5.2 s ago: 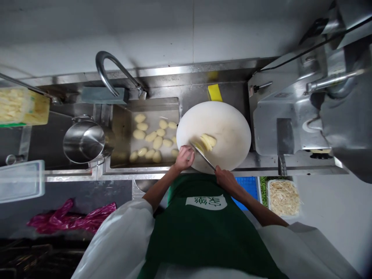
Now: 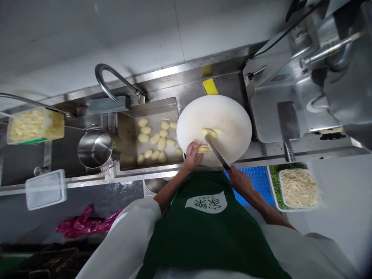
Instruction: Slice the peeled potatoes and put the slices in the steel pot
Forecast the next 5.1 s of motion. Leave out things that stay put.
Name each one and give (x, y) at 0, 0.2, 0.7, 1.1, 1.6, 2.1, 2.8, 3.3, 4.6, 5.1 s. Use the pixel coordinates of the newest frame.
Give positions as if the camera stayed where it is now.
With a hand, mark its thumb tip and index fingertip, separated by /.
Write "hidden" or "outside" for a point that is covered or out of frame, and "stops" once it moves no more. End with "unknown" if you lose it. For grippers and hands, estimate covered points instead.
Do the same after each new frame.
steel cleaver with dark handle: (217, 153) (225, 150) (226, 159) (214, 156) (208, 157) (240, 145) (228, 136) (194, 138) (188, 142) (200, 144)
bunch of potato slices: (206, 142) (204, 139) (207, 140) (207, 140) (208, 140) (208, 138) (219, 132) (192, 133) (101, 150) (101, 150)
left hand: (203, 153)/(203, 145) (215, 149)/(217, 145) (195, 148)/(194, 139) (192, 152)/(192, 149) (198, 150)/(198, 148) (204, 150)/(201, 138) (231, 139)/(229, 125) (198, 137)/(192, 125) unknown
right hand: (229, 171)/(230, 172) (234, 168)/(234, 169) (243, 178)/(243, 179) (227, 176)/(229, 178) (220, 175)/(221, 177) (243, 163)/(247, 169) (229, 150)/(233, 154) (198, 153)/(202, 154) (189, 160)/(195, 164) unknown

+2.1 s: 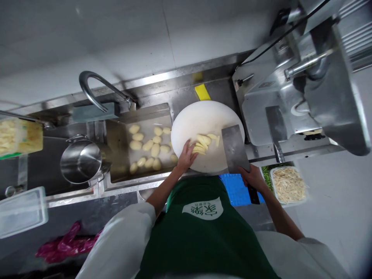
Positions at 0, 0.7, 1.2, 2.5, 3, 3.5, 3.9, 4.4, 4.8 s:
steel cleaver with dark handle: (235, 150) (223, 141) (190, 146) (184, 150) (196, 151) (207, 152) (212, 144) (210, 153) (208, 152)
bunch of potato slices: (203, 143) (214, 137) (187, 139) (89, 162) stops
large peeled potato: (155, 150) (155, 150) (155, 150) hidden hidden (159, 137) (201, 149) stops
left hand: (200, 156)/(197, 145) (226, 144)/(224, 131) (193, 144)/(188, 133) unknown
right hand: (239, 168)/(243, 173) (225, 155)/(229, 159) (195, 160)/(199, 161) (187, 168)/(193, 173) unknown

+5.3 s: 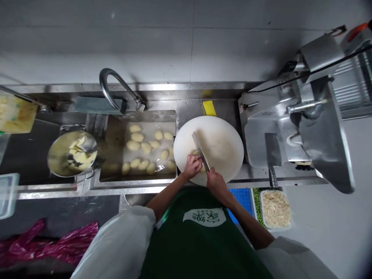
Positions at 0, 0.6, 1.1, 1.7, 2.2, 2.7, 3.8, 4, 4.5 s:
steel cleaver with dark handle: (201, 153) (204, 162) (202, 155) (208, 159) (207, 165) (203, 162) (201, 162) (203, 163) (204, 165)
large peeled potato: (199, 162) (199, 165) (199, 165) (201, 166) (200, 167) (197, 166) (195, 165) stops
left hand: (202, 162)/(203, 162) (223, 148)/(230, 138) (194, 148)/(194, 142) (196, 167)/(197, 160) stops
right hand: (209, 174)/(209, 174) (210, 177)/(209, 171) (210, 169)/(211, 168) (219, 174)/(220, 175) (223, 182)/(223, 179) (218, 176)/(219, 177) (215, 177)/(216, 177) (219, 179)/(220, 180) (219, 179)/(221, 180)

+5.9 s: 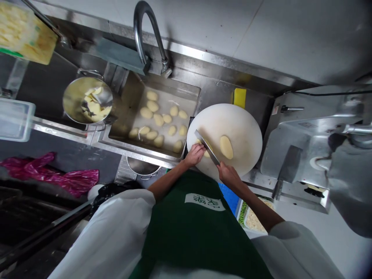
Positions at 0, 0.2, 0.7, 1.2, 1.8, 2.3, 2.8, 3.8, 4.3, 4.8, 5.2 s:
steel cleaver with dark handle: (208, 148) (214, 157) (208, 151) (206, 150) (206, 151) (210, 154) (206, 152) (205, 150) (206, 151) (208, 153) (201, 148)
right hand: (217, 167)/(219, 169) (224, 175)/(226, 177) (220, 170)/(221, 172) (216, 168)/(218, 170) (216, 168)/(217, 170) (222, 175)/(224, 178) (216, 169)/(217, 171) (216, 169)/(218, 170) (217, 170)/(219, 171) (219, 172)/(222, 174) (212, 166)/(214, 168)

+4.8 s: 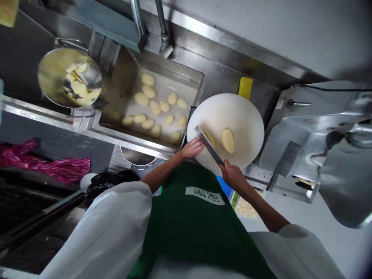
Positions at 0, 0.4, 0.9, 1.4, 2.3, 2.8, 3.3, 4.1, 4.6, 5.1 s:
steel cleaver with dark handle: (210, 146) (203, 140) (225, 152) (223, 154) (213, 155) (208, 158) (206, 155) (218, 154) (214, 151) (213, 148)
large peeled potato: (208, 139) (207, 139) (213, 143) (220, 150) (216, 146) (244, 157) stops
peeled potato half: (228, 141) (228, 141) (228, 141) (228, 141) (228, 141) (228, 141) (221, 144) (209, 149) stops
left hand: (203, 149)/(206, 147) (202, 150)/(204, 147) (204, 147)/(210, 134) (212, 152)/(216, 141) (209, 147)/(210, 145) (230, 116)/(229, 113) unknown
right hand: (221, 166)/(223, 168) (214, 159)/(215, 161) (232, 173)/(233, 175) (230, 175)/(230, 176) (218, 178)/(218, 178) (221, 182)/(221, 182) (216, 173)/(216, 173) (225, 178)/(224, 176) (222, 174)/(221, 174) (219, 171)/(219, 171)

